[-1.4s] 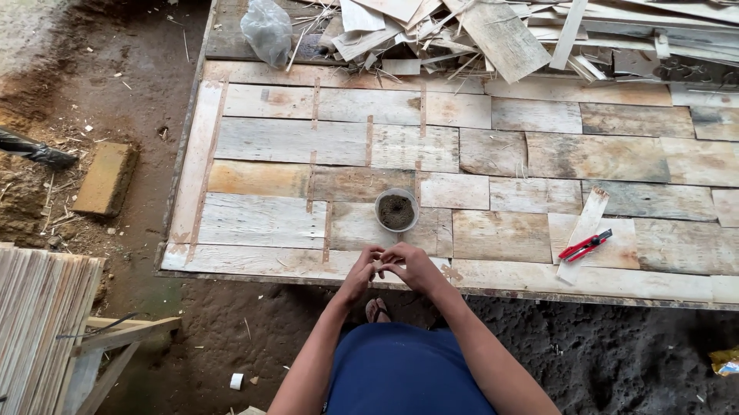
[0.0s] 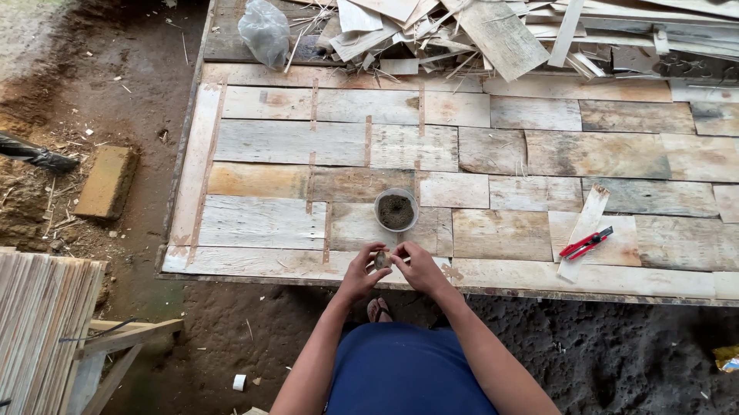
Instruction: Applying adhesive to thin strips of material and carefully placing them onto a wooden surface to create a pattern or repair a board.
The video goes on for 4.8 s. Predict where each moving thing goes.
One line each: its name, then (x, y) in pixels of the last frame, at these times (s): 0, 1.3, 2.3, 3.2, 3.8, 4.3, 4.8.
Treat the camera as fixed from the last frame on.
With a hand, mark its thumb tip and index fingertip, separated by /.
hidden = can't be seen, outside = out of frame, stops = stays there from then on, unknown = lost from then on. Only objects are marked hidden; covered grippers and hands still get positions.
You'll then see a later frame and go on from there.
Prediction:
roll of brown paper tape: (380, 261) (381, 263) (386, 268) (383, 271) (413, 258) (442, 273) (446, 278)
strip of brown paper tape: hidden hidden hidden (417, 248) (436, 238) (450, 230) (448, 231)
left hand: (391, 271)/(385, 245) (392, 264)/(396, 254) (391, 261)/(395, 268) (394, 264)/(396, 271) (424, 253)/(429, 255) (442, 261)/(445, 272) (447, 264)/(455, 273)
right hand: (390, 256)/(394, 256) (395, 258)/(395, 251) (400, 252)/(400, 250) (438, 235)/(441, 229) (428, 244)/(424, 249) (447, 231)/(445, 234) (447, 233)/(449, 242)

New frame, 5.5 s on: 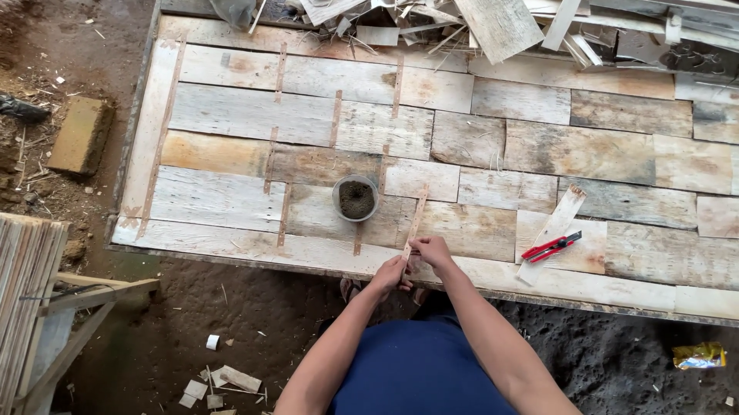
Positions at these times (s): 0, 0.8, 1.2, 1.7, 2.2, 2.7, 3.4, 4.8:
roll of brown paper tape: (403, 272) (406, 278) (397, 272) (379, 269) (357, 262) (343, 254) hidden (295, 217)
plastic cup with dark sponge: (356, 198) (356, 198) (356, 198) (356, 198) (356, 198) (356, 198) (356, 198) (359, 223)
strip of brown paper tape: (416, 221) (419, 218) (422, 228) (414, 240) (388, 248) (381, 223) (389, 237) (349, 180)
left hand: (405, 260)/(412, 267) (408, 265)/(414, 273) (400, 264)/(403, 271) (386, 264)/(384, 266) (366, 254)/(368, 254) (355, 243)/(358, 241) (310, 221)/(311, 211) (337, 230)/(336, 224)
right hand: (409, 240)/(409, 242) (414, 235)/(414, 237) (397, 254)/(400, 254) (381, 263)/(385, 258) (366, 252)/(375, 248) (358, 241)/(365, 236) (378, 234)/(382, 230) (348, 173)/(353, 166)

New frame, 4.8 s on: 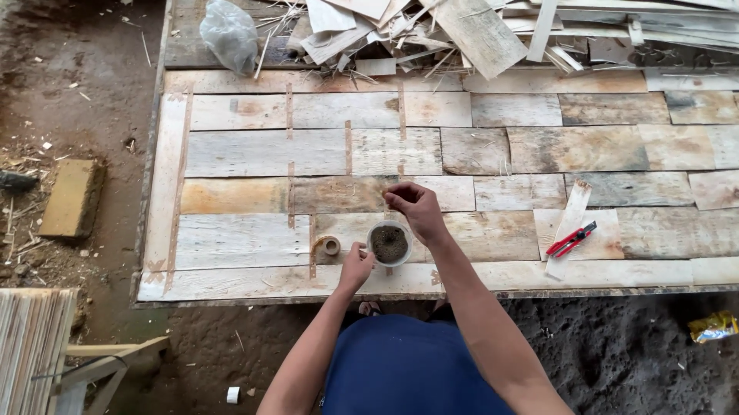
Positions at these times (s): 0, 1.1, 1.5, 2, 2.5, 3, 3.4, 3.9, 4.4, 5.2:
strip of brown paper tape: (387, 202) (365, 229) (363, 227) (360, 223) (360, 223) (366, 223) (373, 231) (386, 240) (410, 247) (479, 224)
left hand: (370, 254)/(366, 248) (388, 274)/(393, 245) (389, 275)/(391, 246) (398, 279)/(398, 241) (399, 276)/(394, 238) (398, 273)/(391, 236) (397, 271)/(387, 234) (398, 270)/(387, 234) (399, 269)/(389, 238) (368, 261)/(373, 263)
right hand: (385, 195)/(388, 188) (401, 240)/(401, 241) (398, 249)/(397, 259) (398, 246)/(397, 257) (402, 248)/(397, 257) (407, 252)/(403, 256) (413, 253)/(410, 256) (423, 255)/(421, 256) (434, 249)/(434, 252) (480, 226)/(477, 227)

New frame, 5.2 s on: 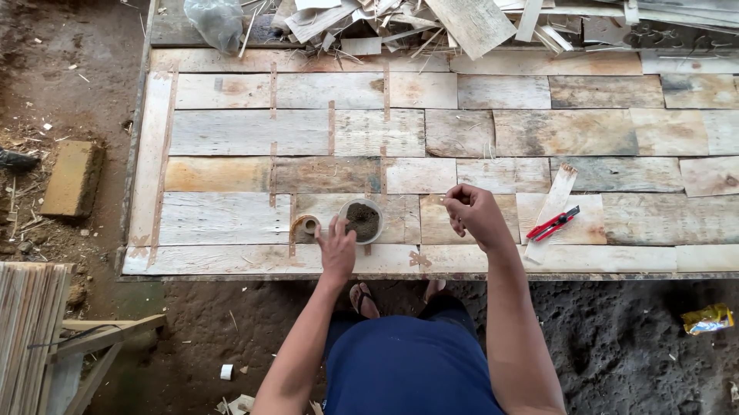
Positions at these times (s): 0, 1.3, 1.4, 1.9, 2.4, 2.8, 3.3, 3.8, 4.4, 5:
strip of brown paper tape: (446, 202) (395, 218) (391, 216) (380, 215) (379, 215) (383, 221) (392, 225) (408, 224) (438, 215) (430, 204)
left hand: (347, 242)/(352, 243) (393, 221)/(388, 207) (390, 214)/(381, 201) (385, 210)/(373, 198) (376, 226)/(373, 208) (378, 231)/(375, 217) (382, 236)/(380, 224) (393, 241)/(389, 228) (413, 244)/(411, 239) (418, 258)/(411, 254)
right hand: (447, 204)/(444, 205) (414, 217)/(414, 209) (404, 218)/(410, 201) (384, 210)/(393, 197) (388, 210)/(395, 198) (388, 216)/(396, 204) (401, 219)/(408, 207) (429, 219)/(434, 206) (467, 204)/(471, 195) (446, 173)/(447, 164)

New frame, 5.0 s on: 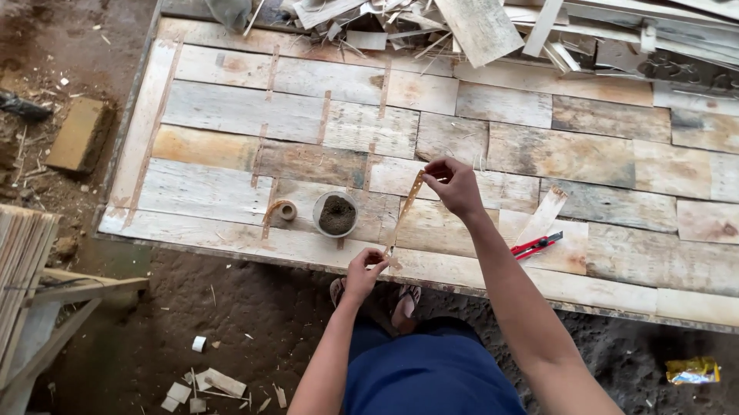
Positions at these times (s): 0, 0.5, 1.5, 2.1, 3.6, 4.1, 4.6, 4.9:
strip of brown paper tape: (405, 207) (410, 207) (397, 221) (395, 221) (394, 228) stops
right hand: (422, 178)/(425, 169) (426, 181)/(428, 171) (404, 190)/(403, 178) stops

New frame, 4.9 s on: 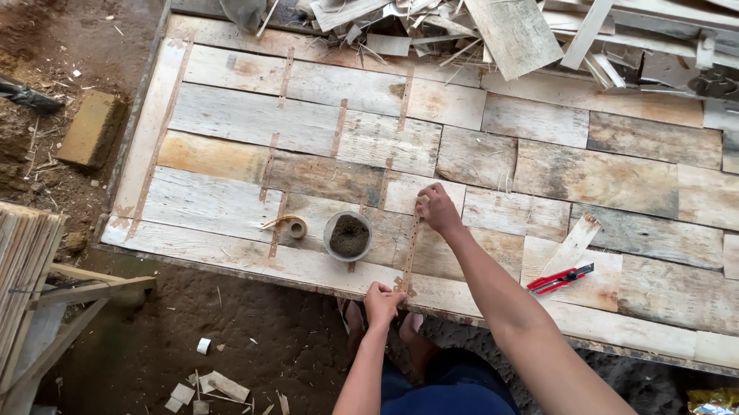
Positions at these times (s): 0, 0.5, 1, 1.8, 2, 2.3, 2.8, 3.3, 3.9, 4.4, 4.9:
right hand: (418, 207)/(418, 196) (415, 208)/(425, 208) (415, 211)/(424, 227) (415, 199)/(425, 225) (413, 208)/(432, 226) (411, 220)/(424, 239) (412, 227)/(427, 246) (409, 239)/(420, 259) (407, 245)/(420, 262) (407, 240)/(420, 264) (402, 263)/(423, 270)

